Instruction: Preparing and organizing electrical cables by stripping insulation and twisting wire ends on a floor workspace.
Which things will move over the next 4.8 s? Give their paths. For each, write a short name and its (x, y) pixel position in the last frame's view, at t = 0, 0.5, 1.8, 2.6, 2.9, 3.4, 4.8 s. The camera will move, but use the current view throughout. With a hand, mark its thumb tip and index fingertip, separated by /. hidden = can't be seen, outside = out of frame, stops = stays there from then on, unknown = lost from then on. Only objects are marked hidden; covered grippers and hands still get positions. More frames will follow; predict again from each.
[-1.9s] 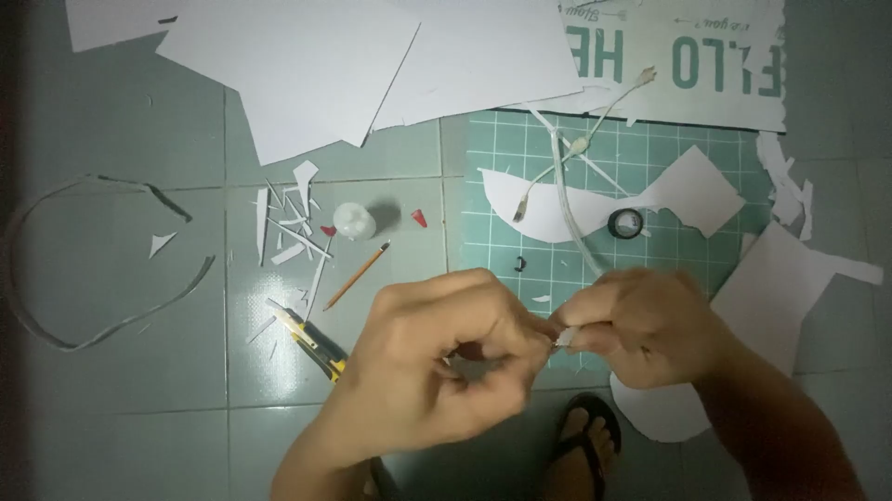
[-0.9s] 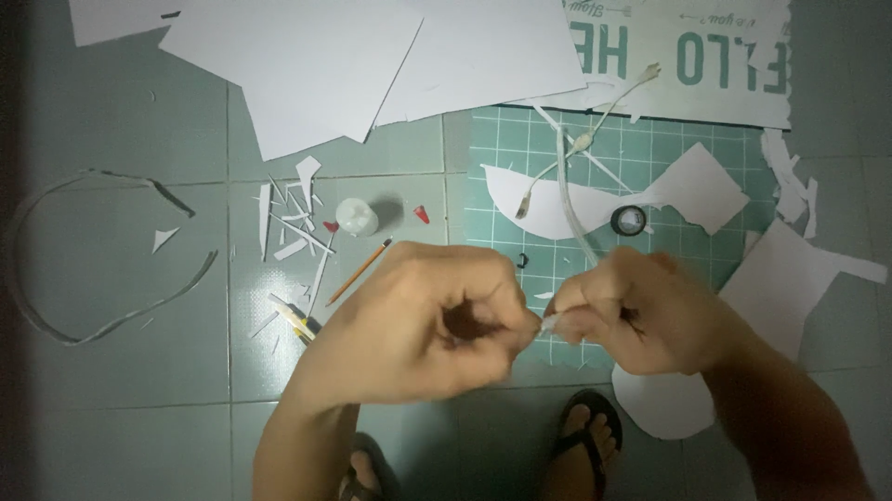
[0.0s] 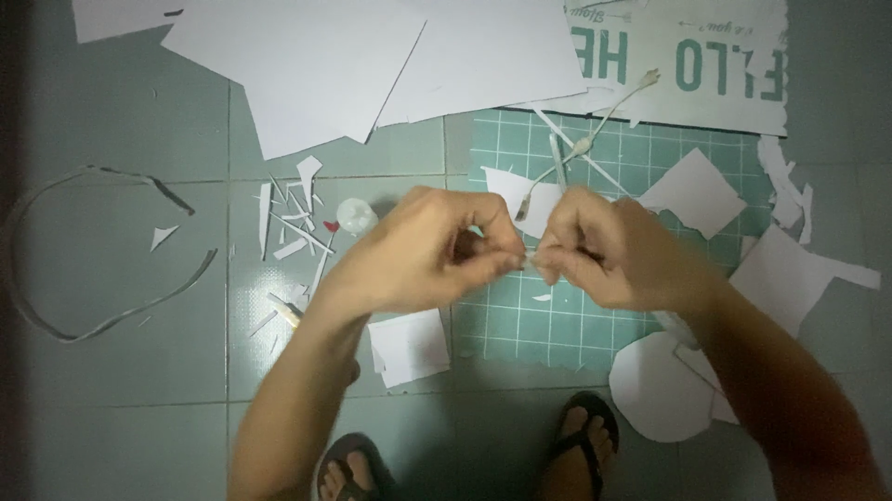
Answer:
white LED strip: (560, 167) (562, 293) (549, 203) (559, 182) (546, 190) (539, 196) (566, 194)
left hand: (508, 268)/(506, 262) (455, 255)/(465, 247) (482, 284)/(478, 289) (512, 346)/(526, 339) (508, 338)/(520, 335) (506, 305)/(504, 311) (518, 327)/(507, 324)
right hand: (544, 264)/(564, 245) (537, 235)/(503, 246) (510, 289)/(511, 269) (522, 300)/(538, 318) (532, 311)/(540, 312) (539, 308)/(536, 288) (544, 321)/(545, 312)

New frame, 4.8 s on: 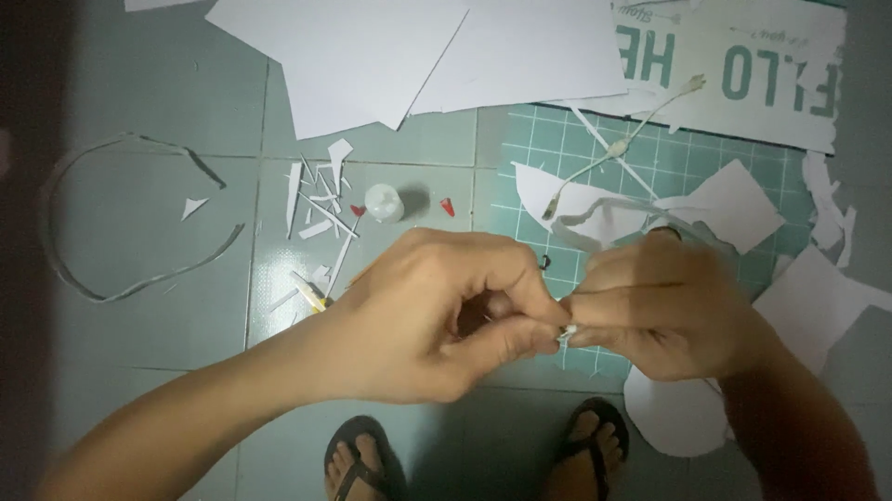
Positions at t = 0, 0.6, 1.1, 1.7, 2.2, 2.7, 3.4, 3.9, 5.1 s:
white LED strip: (606, 206) (601, 215) (600, 218) (653, 223) (666, 222) (647, 225) (644, 218) (641, 221) (639, 236)
left hand: (545, 345)/(535, 342) (537, 341)/(536, 348) (532, 317)/(535, 320) (524, 275)/(521, 287) (530, 275)/(523, 277) (521, 301)/(531, 295) (506, 306)/(504, 303) (504, 297)/(489, 311) (483, 296)/(480, 315)
right hand: (568, 336)/(571, 327) (566, 349)/(574, 335) (567, 315)/(568, 298) (551, 291)/(536, 270) (550, 285)/(550, 286) (551, 314)/(537, 293) (528, 301)/(543, 299) (523, 308)/(539, 312) (526, 303)/(517, 305)

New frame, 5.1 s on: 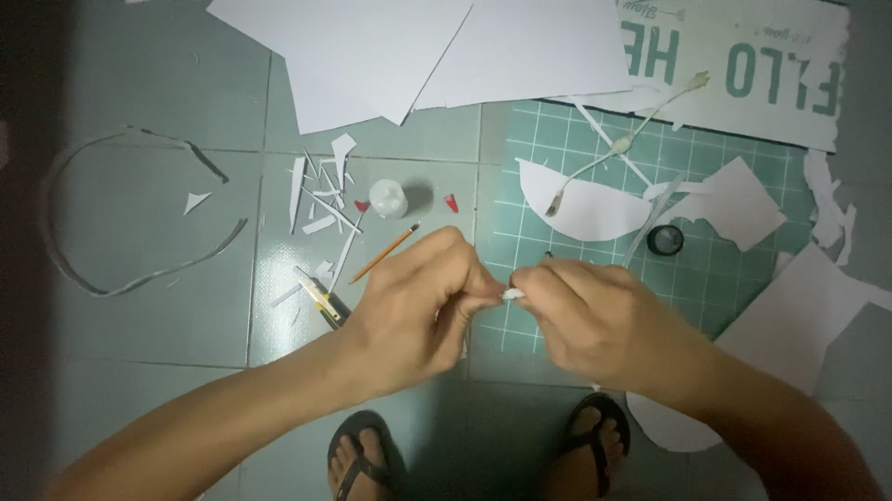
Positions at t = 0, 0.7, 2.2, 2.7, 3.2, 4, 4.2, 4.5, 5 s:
white LED strip: (647, 225) (612, 297) (684, 305) (634, 387) (666, 429) (702, 265) (677, 243) (684, 244) (719, 270)
left hand: (488, 286)/(485, 305) (568, 155)/(582, 111) (499, 288)/(522, 268) unknown
right hand: (530, 293)/(522, 295) (623, 166)/(603, 159) (695, 348)/(692, 319) (679, 351)/(677, 324) (734, 412)/(733, 396) (568, 246)/(577, 239) (575, 257)/(574, 251) (573, 256)/(582, 252) (609, 289)/(615, 298)

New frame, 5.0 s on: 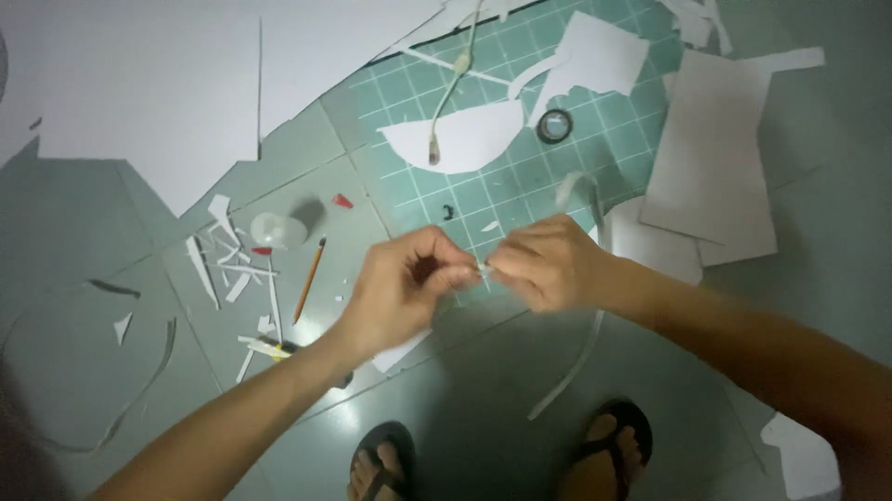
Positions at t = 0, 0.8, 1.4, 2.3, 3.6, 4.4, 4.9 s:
white LED strip: (592, 202) (559, 220) (544, 368) (560, 251) (515, 288) (531, 391) (532, 387)
white power cord with plug: (461, 64) (461, 64) (461, 64) (461, 64) (448, 133) (318, 296) (304, 271)
left hand: (475, 276)/(469, 268) (454, 312)/(443, 306) (446, 326)/(431, 338) (430, 200)/(435, 157) (449, 196)/(447, 185) (425, 351)/(437, 312) (424, 354)/(434, 315)
right hand: (486, 274)/(505, 276) (476, 295)/(464, 299) (459, 304)/(482, 335) (565, 161)/(565, 129) (522, 178)/(520, 206) (502, 344)/(515, 358) (515, 341)/(519, 347)

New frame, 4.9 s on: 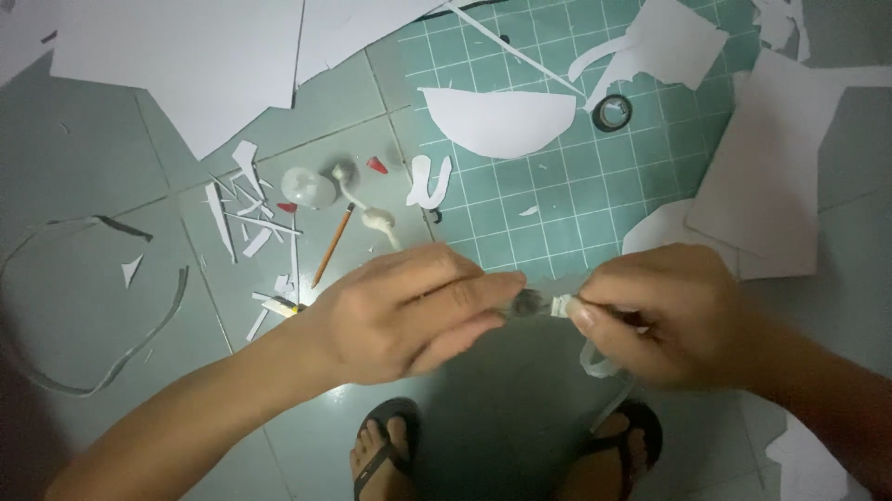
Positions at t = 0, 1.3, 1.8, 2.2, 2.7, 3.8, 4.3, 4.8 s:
white LED strip: (596, 365) (598, 382) (591, 376) (584, 373) (581, 391) (580, 402) (575, 420) (581, 429)
white power cord with plug: (378, 221) (362, 263) (353, 268) (337, 263) (337, 275) (340, 275) (340, 284) (347, 287)
left hand: (495, 319)/(512, 280) (497, 349)/(510, 314) (503, 352)/(517, 322) (506, 362)/(519, 322) (501, 335)/(508, 319) (497, 330)/(505, 303) (488, 321)/(502, 297) (489, 320)/(491, 310)
right hand: (580, 317)/(585, 323) (588, 338)/(606, 352) (579, 342)/(585, 344) (572, 344)/(576, 343) (570, 329)/(573, 340) (552, 315)/(561, 338) (553, 308)/(555, 324) (545, 309)/(552, 327)

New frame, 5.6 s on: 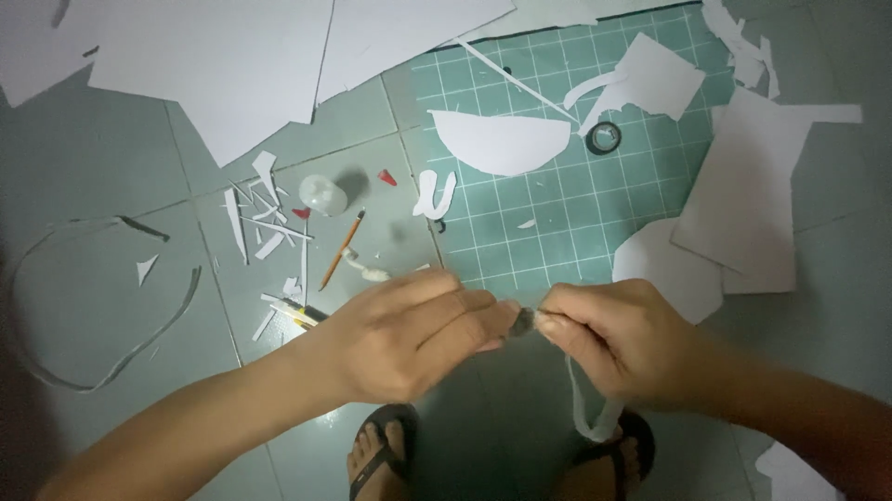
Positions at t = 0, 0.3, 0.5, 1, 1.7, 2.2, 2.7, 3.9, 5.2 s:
white LED strip: (588, 429) (585, 429) (573, 426) (585, 436) (562, 401) (542, 372) (512, 311) (531, 377) (495, 229)
white power cord with plug: (374, 274) (381, 271) (386, 281) (389, 275) (376, 270) (376, 262) (341, 240) (338, 269) (356, 222)
left hand: (503, 327)/(504, 309) (502, 332)/(501, 311) (502, 333)/(501, 311) (509, 344)/(507, 320) (499, 324)/(496, 307) (505, 334)/(484, 325) (480, 309)/(477, 314) (478, 359)/(475, 362) (390, 206)/(380, 184)
right hand: (548, 327)/(556, 345) (548, 327)/(550, 337) (545, 326)/(546, 339) (543, 342)/(552, 358) (554, 325)/(545, 331) (536, 310)/(515, 319) (532, 317)/(523, 311) (544, 373)/(519, 368) (513, 313)/(513, 297)

